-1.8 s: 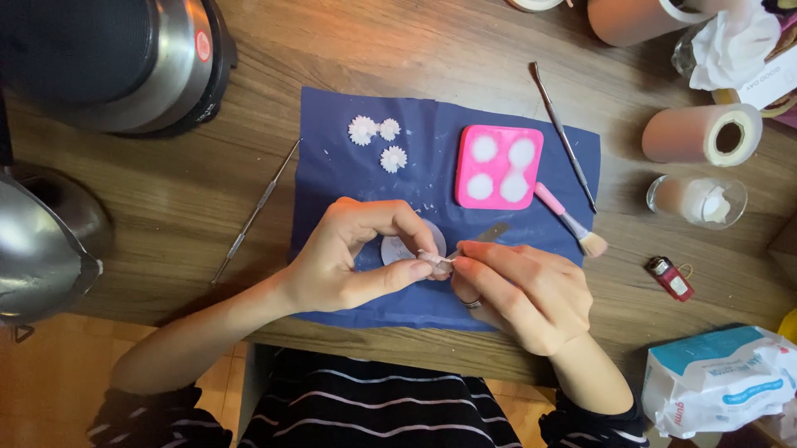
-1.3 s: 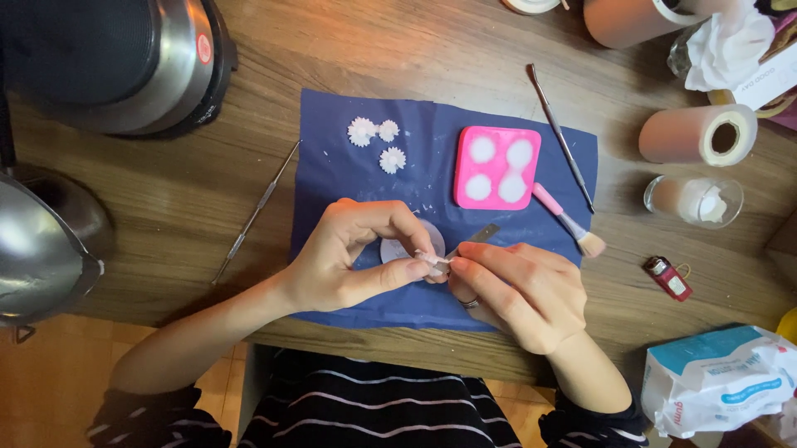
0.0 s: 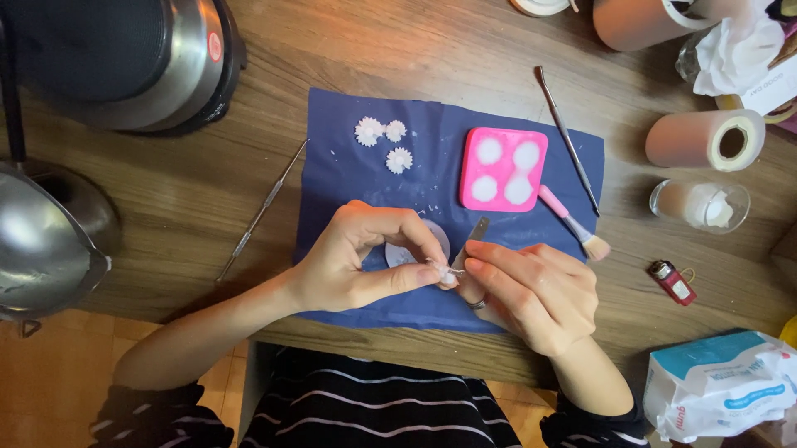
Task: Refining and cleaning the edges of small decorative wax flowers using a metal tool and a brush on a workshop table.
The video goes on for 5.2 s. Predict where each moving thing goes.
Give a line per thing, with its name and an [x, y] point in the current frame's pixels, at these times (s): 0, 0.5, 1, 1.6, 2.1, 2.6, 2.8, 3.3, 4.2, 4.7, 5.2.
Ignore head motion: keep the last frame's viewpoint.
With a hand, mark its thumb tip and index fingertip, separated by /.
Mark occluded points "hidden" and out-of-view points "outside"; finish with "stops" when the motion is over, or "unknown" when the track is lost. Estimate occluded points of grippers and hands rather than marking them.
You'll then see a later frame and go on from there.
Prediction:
flat metal craft blade: [472, 244] [456, 249] [472, 239] [466, 245] [463, 255] [475, 246] [475, 248] [462, 257] [472, 238] [469, 248] [464, 263]
right hand: [470, 251]/[467, 258] [455, 259]/[463, 263] [473, 239]/[463, 253] [466, 247]/[463, 256] [473, 236]/[465, 255] [479, 233]/[466, 262] [476, 234]/[467, 261] [472, 240]/[471, 262] [471, 237]/[463, 249] [471, 252]/[463, 255] [467, 264]/[460, 271]

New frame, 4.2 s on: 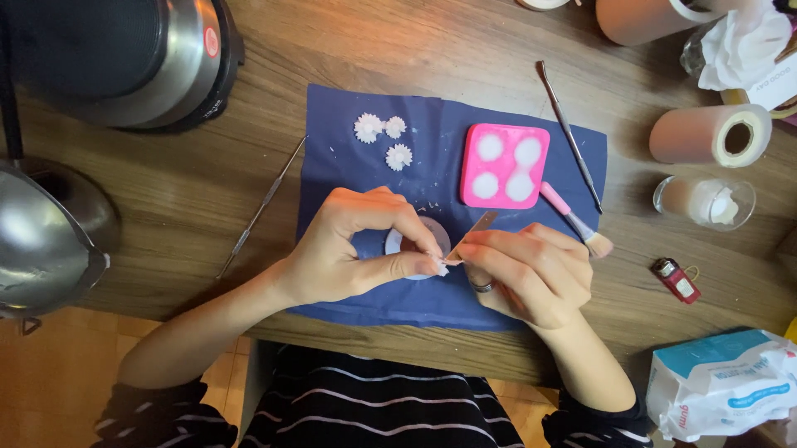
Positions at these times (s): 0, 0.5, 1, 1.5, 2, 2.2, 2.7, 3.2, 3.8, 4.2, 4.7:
small white wax flower: [440, 268] [441, 274] [443, 284] [442, 290] [440, 297] [440, 298] [438, 285] stops
flat metal craft blade: [472, 235] [470, 245] [464, 260] [473, 258] [475, 261] [478, 262] [473, 262] stops
left hand: [439, 267]/[437, 264] [442, 273]/[438, 272] [448, 280]/[447, 281] [445, 288]/[442, 284] [442, 294]/[440, 292] [441, 293]/[437, 294] [438, 278]/[439, 282] [438, 285]/[438, 285] stops
right hand: [471, 234]/[463, 246] [471, 249]/[463, 252] [467, 261]/[460, 269] [468, 269]/[461, 272] [475, 278]/[462, 276] [475, 277]/[461, 282] [475, 277]/[459, 274] [464, 279]/[463, 271] [459, 276]/[461, 274] stops

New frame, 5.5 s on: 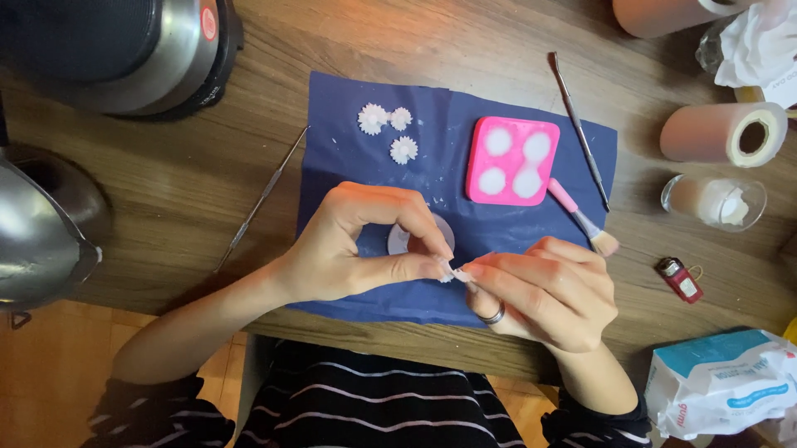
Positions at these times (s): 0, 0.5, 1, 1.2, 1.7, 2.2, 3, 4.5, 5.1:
small white wax flower: [446, 271] [446, 274] [446, 275] [447, 277] [443, 258] [439, 247] [440, 245] [443, 252] [447, 261]
flat metal craft blade: [476, 265] [475, 258] [472, 259] [473, 258] [482, 240] [487, 235] [483, 240] [495, 228] [487, 233]
left hand: [448, 270]/[449, 266] [447, 273]/[448, 271] [447, 275]/[448, 271] [447, 280]/[450, 273] [446, 263]/[440, 261] [439, 250]/[439, 247] [445, 254]/[444, 250] [446, 260]/[449, 256] [446, 267]/[447, 265]
right hand: [475, 265]/[470, 270] [472, 255]/[466, 265] [469, 266]/[468, 268] [471, 264]/[469, 270] [491, 255]/[477, 248] [497, 247]/[477, 243] [501, 248]/[477, 238] [514, 241]/[481, 240] [486, 271]/[480, 245]

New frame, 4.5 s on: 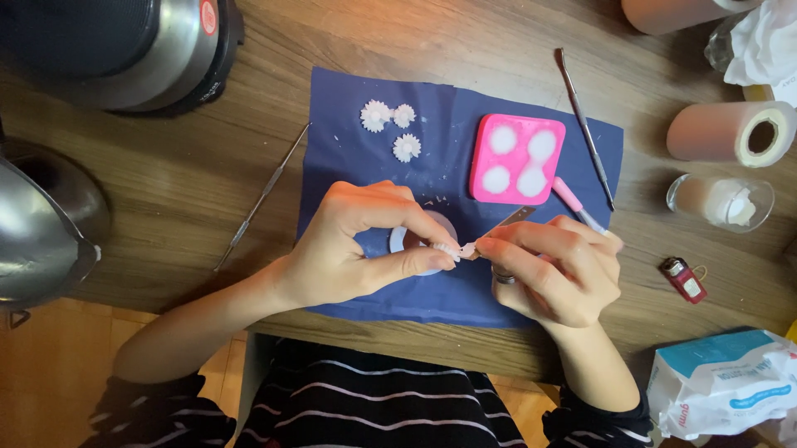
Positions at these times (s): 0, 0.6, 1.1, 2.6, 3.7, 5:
small white wax flower: [448, 251] [453, 261] [453, 268] [454, 281] [443, 246] [438, 215]
flat metal craft blade: [501, 228] [492, 232] [483, 233] [483, 249] [519, 221] hidden
left hand: [451, 260]/[454, 256] [451, 267]/[452, 265] [459, 273]/[456, 275] [459, 288]/[454, 289] [442, 245]/[444, 272] [442, 209]/[443, 216]
right hand: [521, 241]/[487, 240] [491, 271]/[485, 245] [487, 235]/[477, 249] [483, 259]/[476, 261] [522, 227]/[527, 234] [472, 257]/[476, 260]

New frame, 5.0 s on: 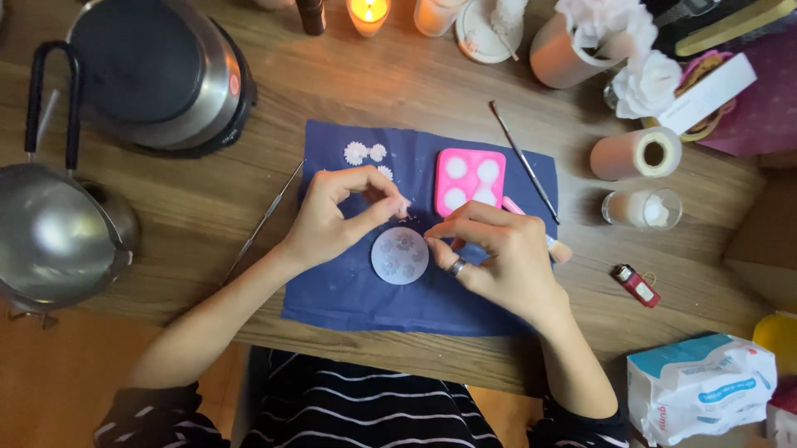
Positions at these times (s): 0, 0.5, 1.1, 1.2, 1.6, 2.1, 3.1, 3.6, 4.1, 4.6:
small white wax flower: [401, 207] [397, 192] [384, 182] [378, 179] [369, 175] [352, 165] [375, 181] [400, 205] stops
flat metal craft blade: hidden [431, 208] [412, 177] [412, 177] [412, 177] [412, 177] [425, 235] [448, 241] [446, 236] hidden
left hand: [404, 201]/[405, 207] [401, 196]/[407, 187] [386, 183]/[395, 172] [379, 179]/[388, 162] [369, 173]/[378, 158] [353, 168]/[362, 152] [371, 172]/[383, 165] [401, 210]/[411, 195] [396, 204]/[398, 193] [395, 203]/[400, 198]
right hand: [430, 239]/[434, 241] [441, 211]/[431, 215] [425, 190]/[419, 198] [412, 190]/[407, 202] [397, 203]/[396, 214] [406, 213]/[405, 220] [438, 225]/[467, 190] [461, 220]/[455, 208] [449, 245]/[458, 233] [487, 215]/[484, 215]

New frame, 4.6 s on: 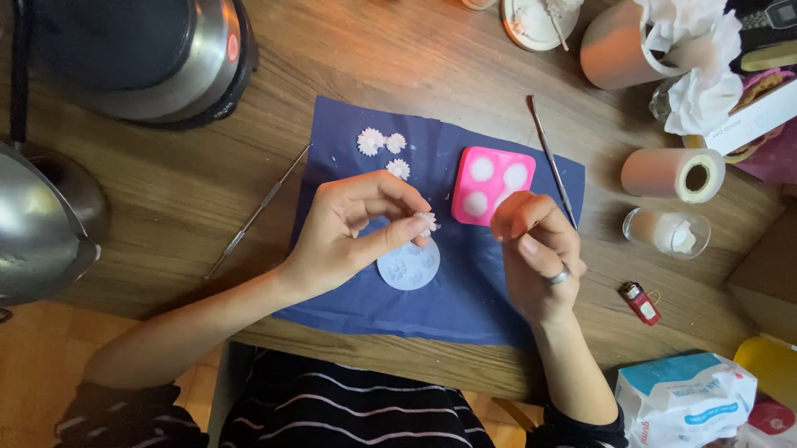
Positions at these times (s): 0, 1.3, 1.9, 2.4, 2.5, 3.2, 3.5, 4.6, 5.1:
small white wax flower: [426, 223] [430, 245] [435, 256] [436, 265] [436, 268] [436, 273] [436, 273] [439, 273] [441, 283]
left hand: [425, 223]/[430, 216] [429, 246]/[440, 247] [434, 257]/[439, 257] [436, 265]/[438, 269] [436, 267]/[440, 268] [438, 272]/[440, 273] [439, 270]/[436, 274] [438, 271]/[436, 274] [443, 284]/[440, 283]
right hand: [523, 241]/[515, 236] [474, 241]/[457, 249] [471, 242]/[455, 241] [477, 252]/[455, 252] [477, 255]/[456, 253] [469, 275]/[457, 261] [473, 247]/[459, 261] [470, 247]/[453, 254] [471, 250]/[463, 254]

